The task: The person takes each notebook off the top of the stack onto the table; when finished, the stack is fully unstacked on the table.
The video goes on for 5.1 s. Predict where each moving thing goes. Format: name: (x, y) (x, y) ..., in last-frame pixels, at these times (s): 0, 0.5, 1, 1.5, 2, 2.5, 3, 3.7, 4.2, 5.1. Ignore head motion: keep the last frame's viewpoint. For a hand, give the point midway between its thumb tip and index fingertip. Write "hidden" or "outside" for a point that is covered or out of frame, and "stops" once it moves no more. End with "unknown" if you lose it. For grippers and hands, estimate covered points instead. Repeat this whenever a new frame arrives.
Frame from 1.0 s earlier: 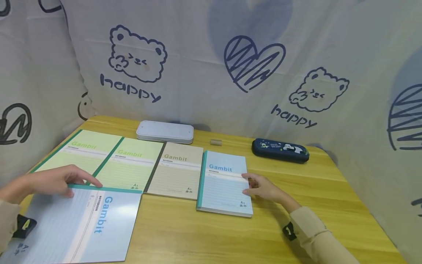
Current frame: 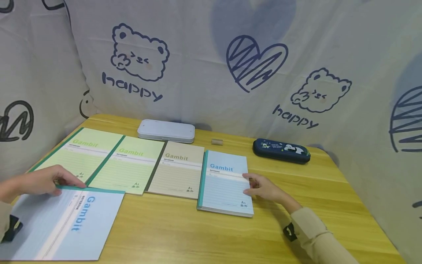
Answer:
left hand: (80, 190) (77, 187) (75, 186) (76, 184) (75, 178) (86, 171) (107, 166) (137, 162) (160, 162) (196, 165)

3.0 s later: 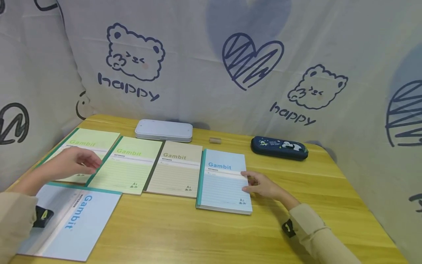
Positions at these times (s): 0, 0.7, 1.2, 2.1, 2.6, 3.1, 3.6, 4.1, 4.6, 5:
light blue Gambit notebook: (224, 180) (224, 180) (224, 180) (224, 180) (224, 180) (224, 180) (225, 180) (223, 179) (214, 173) (203, 172)
left hand: (104, 167) (135, 163) (157, 162) (194, 165) (208, 167) (213, 170) (212, 173) (210, 171) (199, 159) (192, 155)

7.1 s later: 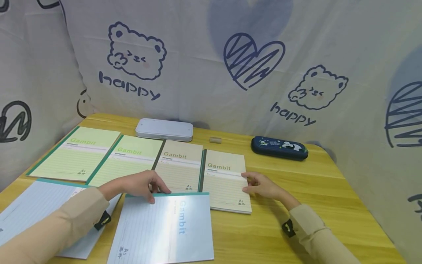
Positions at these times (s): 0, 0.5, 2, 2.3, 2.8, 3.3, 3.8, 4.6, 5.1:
light blue Gambit notebook: (164, 227) (150, 231) (145, 234) stops
beige Gambit notebook: (226, 180) (226, 180) (226, 180) (226, 180) (226, 180) (226, 180) (226, 180) (228, 179) (235, 180)
left hand: (164, 194) (159, 198) (168, 183) (179, 177) (195, 173) (200, 172) stops
right hand: (240, 178) (240, 178) (239, 178) (239, 178) (239, 179) (239, 179) (235, 178) (237, 178) (247, 174)

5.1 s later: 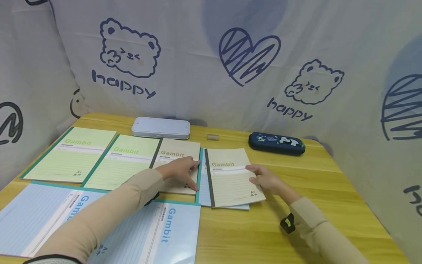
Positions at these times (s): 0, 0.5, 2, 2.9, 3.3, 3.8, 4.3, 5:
beige Gambit notebook: (233, 177) (250, 171) (269, 180) (261, 183) stops
right hand: (245, 170) (263, 165) (277, 176) (273, 182) (263, 173) (241, 162) (234, 158) (231, 157)

